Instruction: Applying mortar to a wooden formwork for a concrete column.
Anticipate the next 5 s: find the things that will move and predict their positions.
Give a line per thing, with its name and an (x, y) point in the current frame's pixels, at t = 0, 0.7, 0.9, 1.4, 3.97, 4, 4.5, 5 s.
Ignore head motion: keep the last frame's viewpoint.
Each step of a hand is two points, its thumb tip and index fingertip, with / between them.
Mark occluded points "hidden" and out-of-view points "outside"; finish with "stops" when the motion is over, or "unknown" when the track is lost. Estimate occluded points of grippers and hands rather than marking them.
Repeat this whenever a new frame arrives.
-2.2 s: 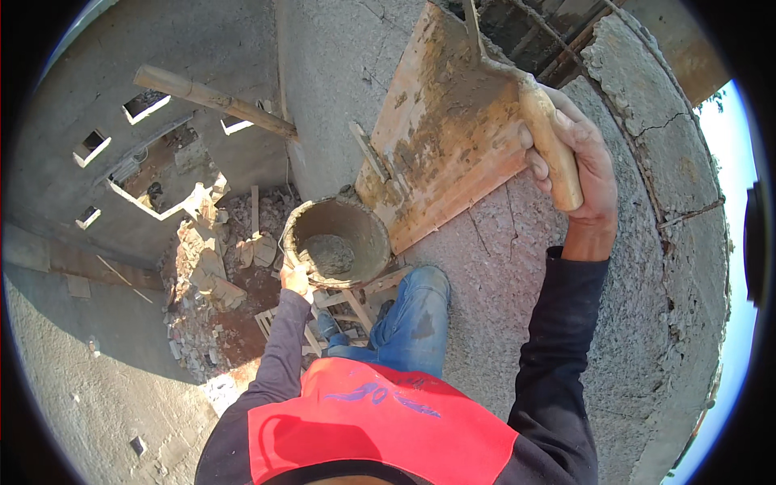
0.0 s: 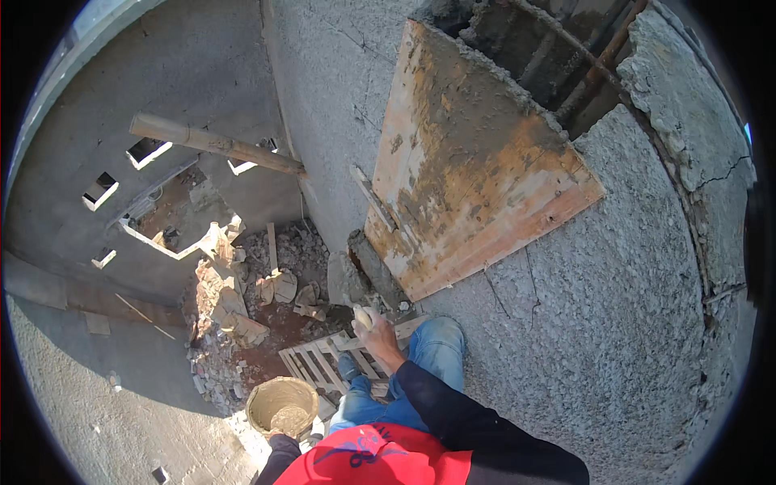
steel trowel with wooden handle: (355, 306) (422, 122) (414, 89) (592, 111) (327, 343) (328, 346) (344, 303) (349, 345)
mortar-caked bucket: (283, 410) (314, 359) (317, 368) (319, 383) (324, 321) (323, 322) (319, 306) (338, 324)
left hand: (282, 421)/(275, 414) (305, 374)/(295, 369) (308, 379)/(298, 374) (309, 392)/(298, 386) (302, 354)/(288, 328) (301, 352)/(286, 327) (301, 339)/(283, 315) (304, 352)/(291, 324)
right hand: (359, 322)/(367, 309) (484, 188)/(473, 147) (487, 224)/(484, 133) (658, 162)/(615, 133) (350, 359)/(333, 346) (352, 354)/(335, 341) (349, 298)/(349, 293) (372, 363)/(363, 347)

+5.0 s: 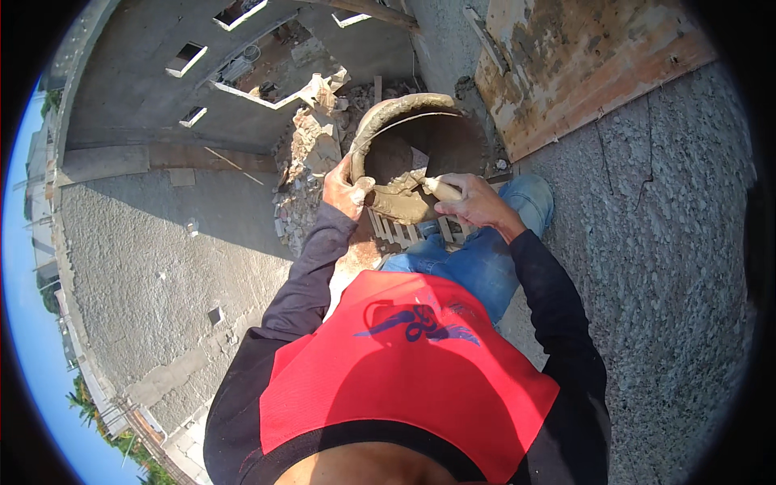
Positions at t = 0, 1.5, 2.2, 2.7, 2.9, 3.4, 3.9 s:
steel trowel with wooden handle: (422, 182) (466, 109) (446, 98) (427, 165) (427, 157) outside (440, 137)
mortar-caked bucket: (415, 155) (437, 119) (411, 103) (430, 135) (419, 124) (368, 153) (427, 144)
left hand: (371, 179)/(363, 148) (392, 148)/(385, 116) (381, 145)/(362, 110) (371, 156)/(369, 125) (359, 155)/(353, 132) (332, 190)/(324, 171) (386, 168)/(377, 138)
right hand: (442, 207)/(437, 189) (477, 154)/(471, 134) (451, 119)/(457, 118) (449, 187)/(442, 175) (450, 187)/(443, 169) (666, 63)/(631, 18) (457, 180)/(450, 165)

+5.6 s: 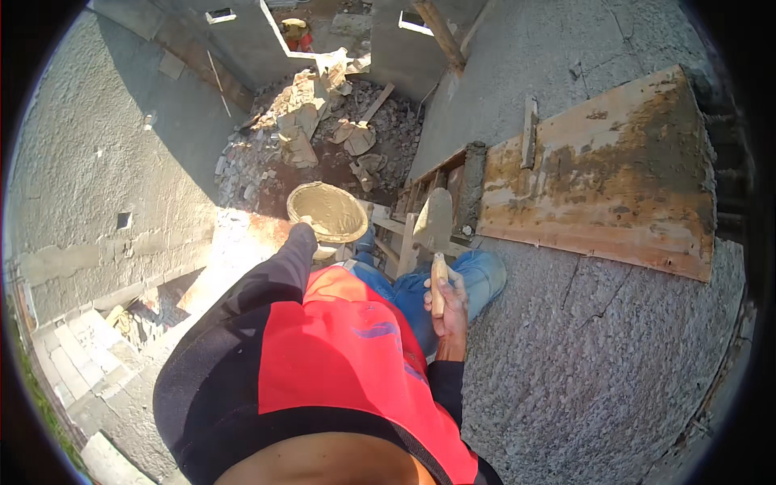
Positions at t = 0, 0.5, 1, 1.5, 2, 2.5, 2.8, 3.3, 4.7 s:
steel trowel with wooden handle: (436, 242) (448, 219) (622, 178) (710, 203) (724, 189) (729, 172) (709, 158) (710, 174) (706, 184)
mortar-caked bucket: (327, 215) (268, 165) hidden hidden hidden hidden hidden hidden hidden
left hand: (304, 217)/(305, 221) (258, 181)/(247, 163) (356, 243)/(354, 233) (320, 208)/(318, 199) (341, 242)/(339, 234) (333, 214)/(334, 208) (320, 229)/(319, 222) (337, 234)/(336, 226) (332, 233)/(329, 224)
right hand: (442, 278)/(441, 266) (454, 258)/(457, 244) (633, 232)/(626, 207) (713, 285)/(716, 250) (686, 268)/(717, 232) (692, 237)/(724, 201) (673, 231)/(707, 192) (675, 237)/(702, 213) (676, 244)/(704, 231)

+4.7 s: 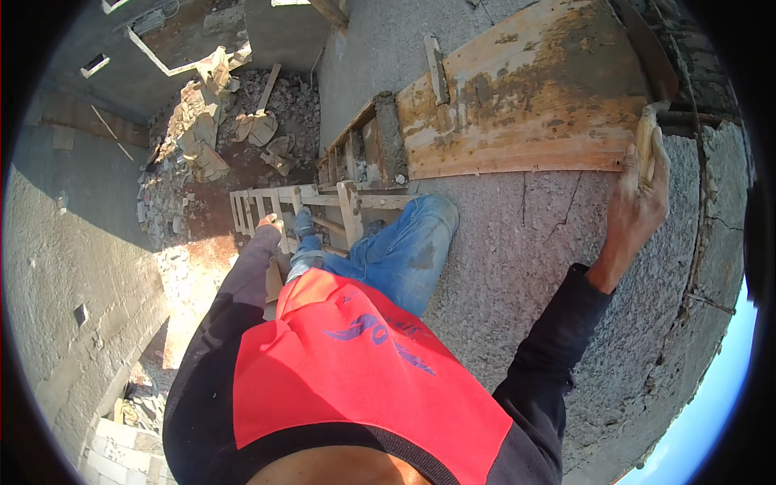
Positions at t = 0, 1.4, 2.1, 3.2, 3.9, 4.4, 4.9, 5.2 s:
steel trowel with wooden handle: (655, 103) (431, 135) (464, 97) (445, 219) (368, 211) (354, 202) (357, 185) (377, 171)
left hand: (282, 224)/(275, 216) (302, 259)/(298, 253) (281, 263)/(276, 258) (260, 231)/(256, 225) (262, 273)/(258, 268) (232, 276)/(231, 276) (234, 247)/(234, 243) (251, 249)/(246, 236)
right hand: (634, 157)/(658, 143) (463, 151)/(450, 127) (495, 123)/(487, 99) (408, 222)/(423, 208) (358, 215)/(361, 220) (351, 207)/(353, 210) (345, 197)/(348, 200) (366, 191)/(370, 188)

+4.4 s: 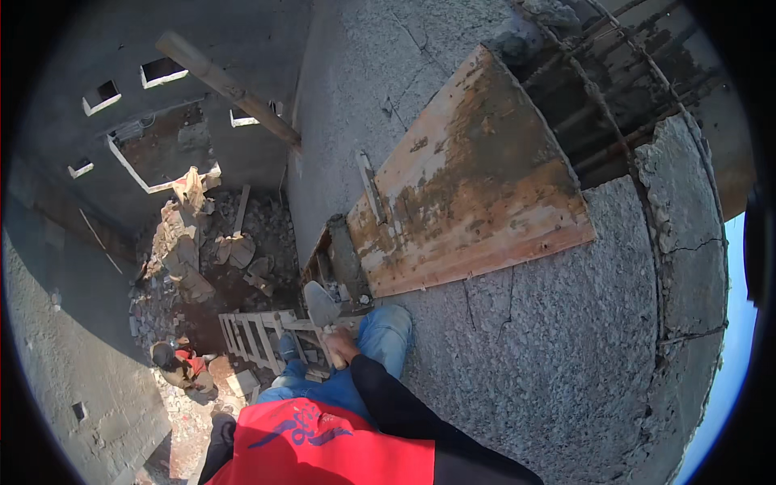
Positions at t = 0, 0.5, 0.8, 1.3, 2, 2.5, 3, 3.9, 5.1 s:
steel trowel with wooden handle: (327, 325) (326, 310) (341, 295) (339, 298) (333, 294) (335, 293) (331, 291) (316, 293) (368, 336)
mortar-caked bucket: hidden (202, 321) (202, 321) (202, 321) (202, 321) (202, 321) (227, 339) (247, 332) (327, 319)
left hand: (228, 396)/(228, 396) (227, 370)/(226, 367) (242, 372)/(236, 360) (266, 369)/(264, 364) (259, 353)/(253, 350) (247, 363)/(241, 363) (244, 370)/(227, 369) (252, 365)/(251, 362) (333, 319)/(317, 309)
right hand: (325, 331)/(329, 333) (316, 324)/(320, 325) (334, 316)/(338, 311) (336, 313)/(343, 307) (329, 310)/(339, 297) (327, 306)/(337, 299) (324, 305)/(332, 300) (320, 311)/(330, 300) (365, 349)/(370, 347)

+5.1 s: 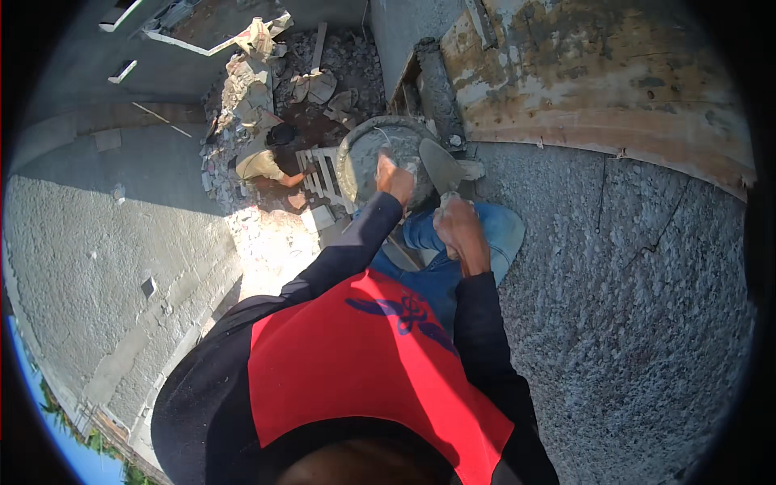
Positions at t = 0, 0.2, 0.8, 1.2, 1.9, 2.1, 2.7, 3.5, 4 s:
steel trowel with wooden handle: (447, 190) (451, 188) (455, 172) (456, 164) (419, 174) (412, 184) (446, 193) hidden (433, 149)
mortar-caked bucket: (388, 165) (389, 158) (398, 139) (392, 142) (380, 130) (377, 131) (400, 146) (383, 151) (368, 140)
left hand: (407, 163)/(388, 148) (418, 154)/(402, 143) (414, 157)/(398, 142) (358, 153)/(351, 142) (365, 146)/(362, 151) (354, 139)/(365, 159) (348, 138)/(360, 156) (348, 141)/(361, 154) (365, 139)/(371, 163)
right hand: (442, 207)/(448, 204) (448, 208)/(452, 209) (453, 181)/(455, 180) (465, 181)/(464, 180) (407, 186)/(419, 178) (407, 198)/(416, 187) (463, 236)/(479, 214) unknown

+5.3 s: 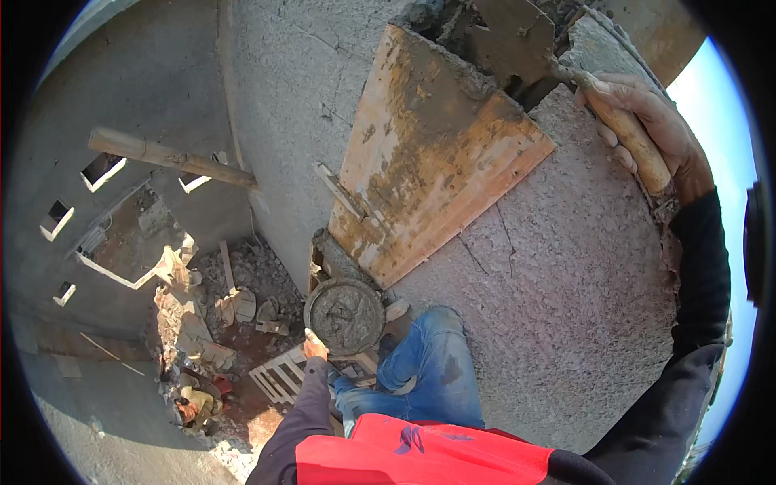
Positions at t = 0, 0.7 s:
steel trowel with wooden handle: (564, 75) (361, 303)
right hand: (606, 85)/(577, 96) (367, 312)/(371, 309)

